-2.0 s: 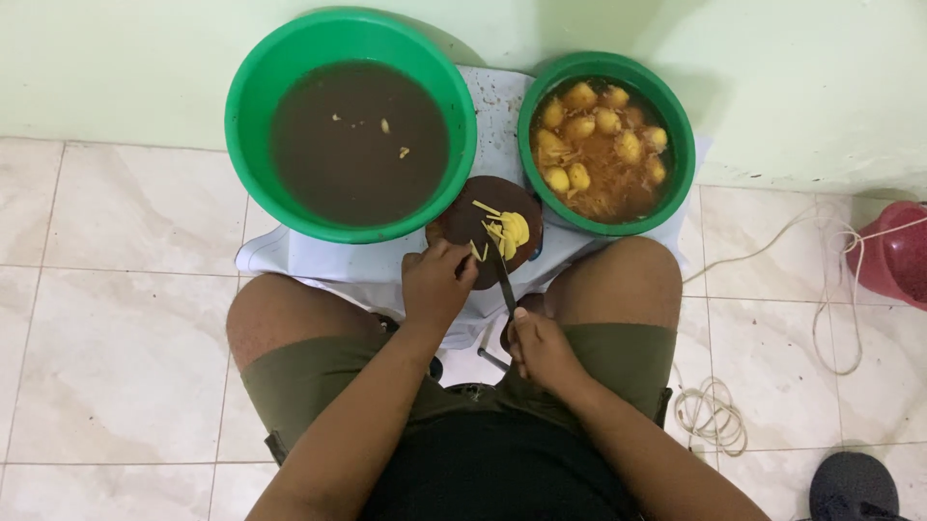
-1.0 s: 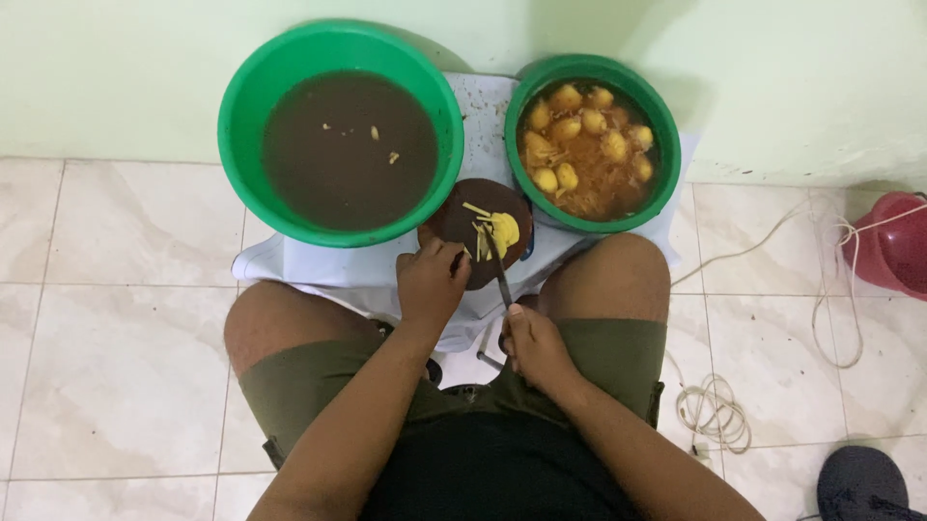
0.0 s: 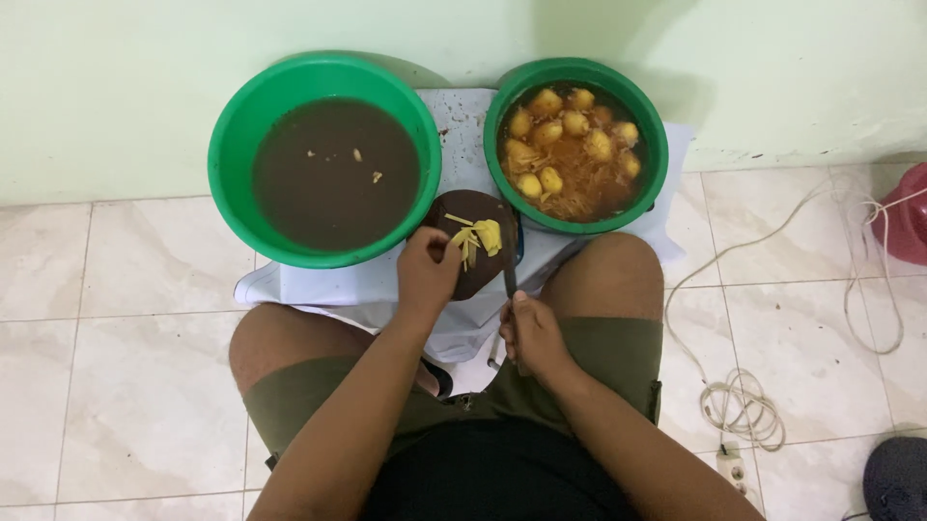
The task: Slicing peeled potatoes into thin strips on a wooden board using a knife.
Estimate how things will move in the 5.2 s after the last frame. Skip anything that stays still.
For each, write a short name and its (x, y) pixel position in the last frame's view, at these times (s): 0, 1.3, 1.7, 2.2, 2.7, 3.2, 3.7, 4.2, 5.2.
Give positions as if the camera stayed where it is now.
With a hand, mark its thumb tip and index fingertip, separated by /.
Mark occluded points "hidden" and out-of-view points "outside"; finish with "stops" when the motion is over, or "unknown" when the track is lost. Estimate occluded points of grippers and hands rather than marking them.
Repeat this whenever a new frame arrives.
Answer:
kitchen knife: (511, 282) (471, 301) (473, 299) (472, 302) (473, 303) (470, 304) (514, 283) (519, 276) (515, 272)
left hand: (453, 247)/(449, 242) (446, 278)/(438, 267) (447, 275)/(439, 265) (448, 277)/(440, 267) (446, 272)/(439, 264) (444, 276)/(441, 268) (477, 246)/(476, 238) (487, 237)/(493, 227) (490, 221)/(485, 214)
right hand: (521, 291)/(502, 321) (483, 310)/(486, 341) (486, 311)/(484, 343) (483, 315)/(483, 343) (485, 318)/(482, 347) (479, 318)/(481, 346) (523, 293)/(503, 323) (527, 287)/(506, 312) (525, 282)/(502, 310)

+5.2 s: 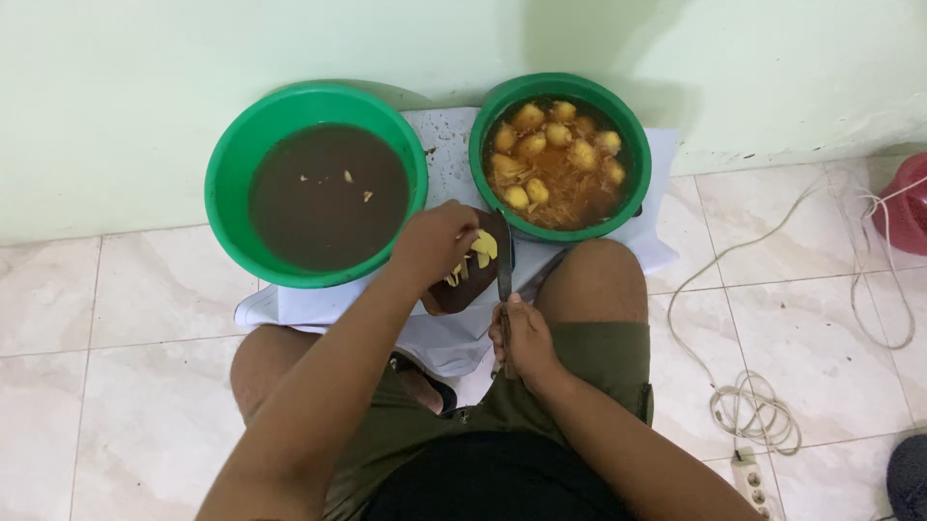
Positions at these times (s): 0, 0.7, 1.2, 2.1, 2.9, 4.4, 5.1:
kitchen knife: (504, 282) (458, 311) (458, 314) (458, 313) (457, 316) (479, 294) (522, 290)
left hand: (477, 233)/(472, 227) (429, 298)/(421, 281) (430, 293)/(423, 276) (431, 292)/(425, 283) (427, 290)/(423, 281) (439, 270)/(451, 254) (477, 230)/(478, 223)
right hand: (514, 292)/(494, 321) (471, 327)/(472, 354) (470, 329)/(473, 356) (473, 324)/(476, 353) (469, 326)/(473, 357) (489, 323)/(508, 335) (531, 308)/(535, 334)

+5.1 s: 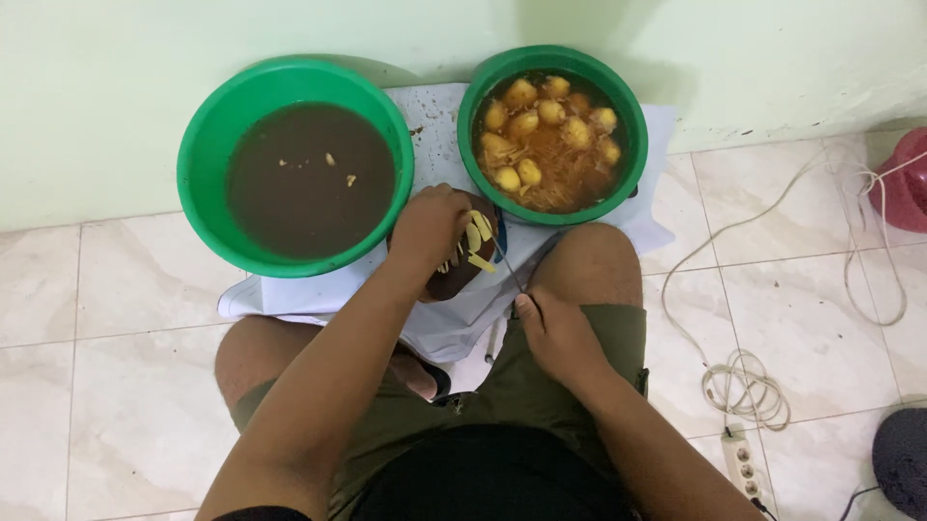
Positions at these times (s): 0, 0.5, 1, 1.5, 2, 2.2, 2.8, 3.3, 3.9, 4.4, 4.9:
kitchen knife: (513, 276) (456, 300) (474, 282) (452, 296) (452, 297) (451, 293) (451, 298) (448, 300) (450, 299) (451, 291) (520, 237)
yellow potato slice: hidden (391, 281) (425, 270) (425, 269) (423, 268) (423, 269) (425, 268) (424, 268) (424, 267) (425, 268) hidden
left hand: (466, 214)/(467, 206) (384, 279)/(388, 281) (421, 265)/(413, 255) (424, 280)/(414, 261) (424, 278)/(414, 263) (424, 278)/(415, 263) (425, 280)/(418, 264) (425, 279)/(418, 264) (421, 281)/(416, 266) (422, 277)/(422, 269) (443, 257)/(444, 261)
right hand: (522, 295)/(526, 322) (475, 317)/(484, 332) (489, 289)/(491, 320) (465, 308)/(467, 332) (462, 305)/(467, 331) (465, 302)/(463, 330) (462, 309)/(467, 332) (461, 313)/(461, 341) (462, 311)/(463, 337) (463, 300)/(462, 326) (532, 240)/(517, 275)

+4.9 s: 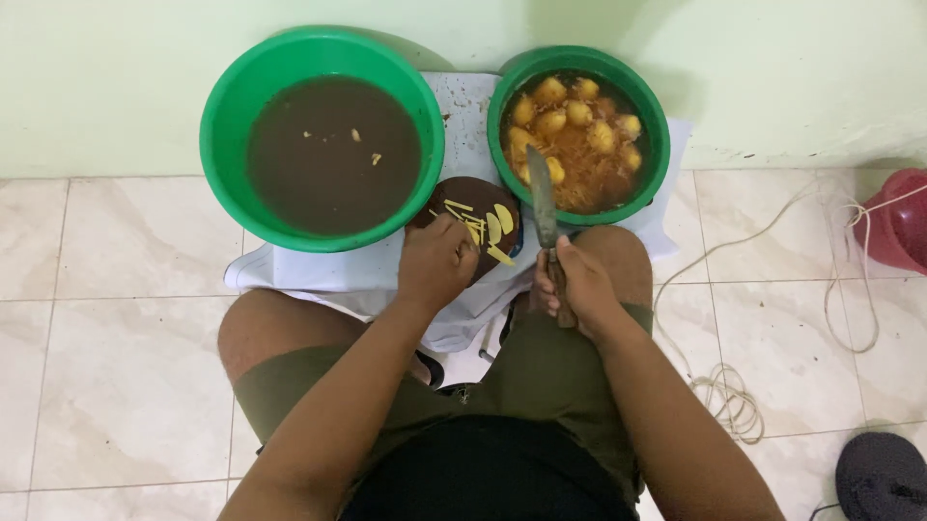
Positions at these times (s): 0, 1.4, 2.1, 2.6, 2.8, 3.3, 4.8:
kitchen knife: (546, 232) (551, 221) (531, 283) (496, 296) (475, 285) (499, 241) (481, 277)
yellow potato slice: (492, 227) hidden (411, 271) (415, 272) (405, 271) (441, 260) (461, 259)
left hand: (465, 245)/(466, 249) (494, 231)/(496, 207) (415, 273)/(414, 273) (412, 275)/(412, 278) (406, 276)/(406, 278) (441, 263)/(440, 258) (458, 267)/(452, 254)
right hand: (558, 236)/(539, 269) (562, 227)/(539, 253) (526, 302)/(513, 313) (495, 315)/(487, 327) (497, 316)/(502, 310) (517, 276)/(523, 267) (507, 309)/(486, 279)

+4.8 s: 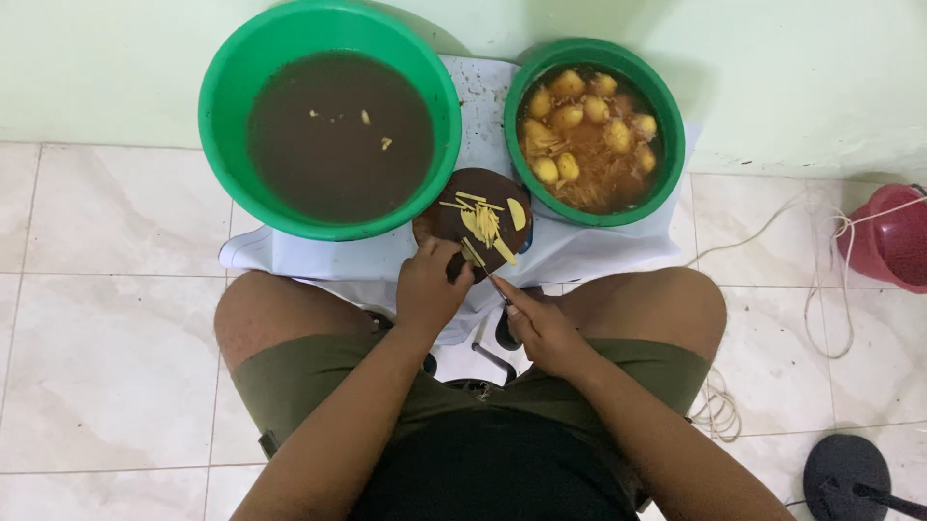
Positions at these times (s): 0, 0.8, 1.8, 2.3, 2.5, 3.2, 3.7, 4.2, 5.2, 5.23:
kitchen knife: (490, 275) (491, 274) (493, 279) (488, 283) (489, 281) (488, 285) (478, 274) (567, 237) (494, 289) (492, 289)
yellow potato slice: (517, 214) (517, 214) (517, 214) (517, 214) (517, 214) (517, 214) (517, 214) (518, 223) (453, 247) (452, 247)
left hand: (465, 263)/(459, 249) (464, 262)/(459, 251) (463, 261)/(459, 249) (458, 259)/(457, 246) (458, 258)/(457, 248) (458, 258)/(452, 250) (459, 254)/(456, 249) (510, 224)/(521, 209) (451, 258)/(450, 240) (451, 258)/(448, 238)
right hand: (515, 309)/(494, 277) (519, 305)/(498, 271) (514, 312)/(495, 275) (516, 320)/(500, 288) (523, 316)/(503, 284) (513, 314)/(490, 287) (497, 302)/(479, 276) (577, 266)/(566, 235) (515, 316)/(497, 286) (512, 316)/(494, 286)

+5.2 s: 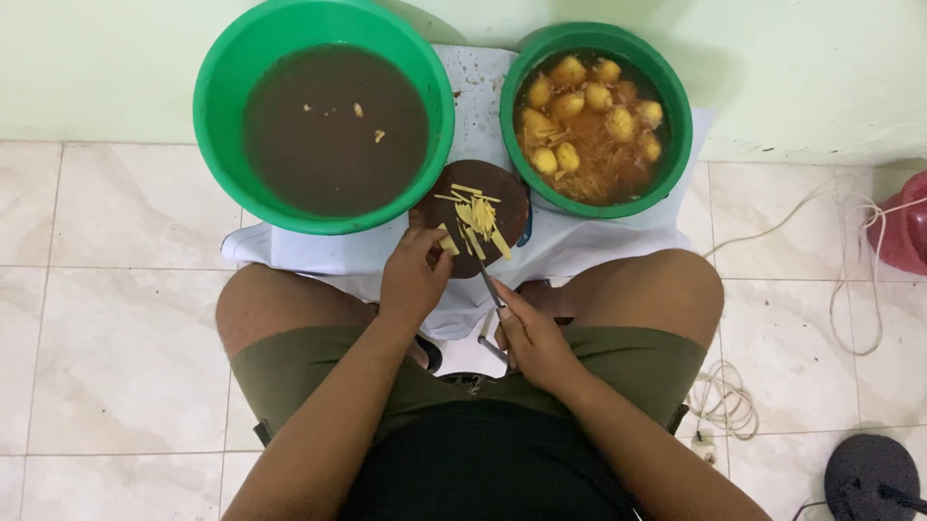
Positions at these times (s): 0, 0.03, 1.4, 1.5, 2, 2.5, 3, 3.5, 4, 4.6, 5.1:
kitchen knife: (488, 282) (486, 282) (467, 273) (467, 272) (468, 272) (460, 269) (462, 271) (460, 275) (482, 265) (519, 249) (559, 208)
left hand: (445, 251)/(444, 233) (446, 251)/(443, 231) (445, 250)/(437, 232) (444, 249)/(435, 230) (441, 248)/(435, 229) (439, 247)/(435, 229) (437, 248)/(435, 233) (438, 247)/(436, 235) (452, 238)/(448, 229) (502, 278)/(505, 237) (443, 238)/(411, 220)
right hand: (508, 310)/(491, 279) (506, 310)/(488, 280) (486, 298)/(468, 268) (486, 304)/(469, 271) (489, 303)/(471, 274) (475, 306)/(438, 296) (484, 301)/(466, 271) (477, 310)/(442, 298) (491, 283)/(475, 259) (535, 283)/(527, 238) (553, 248)/(557, 253)

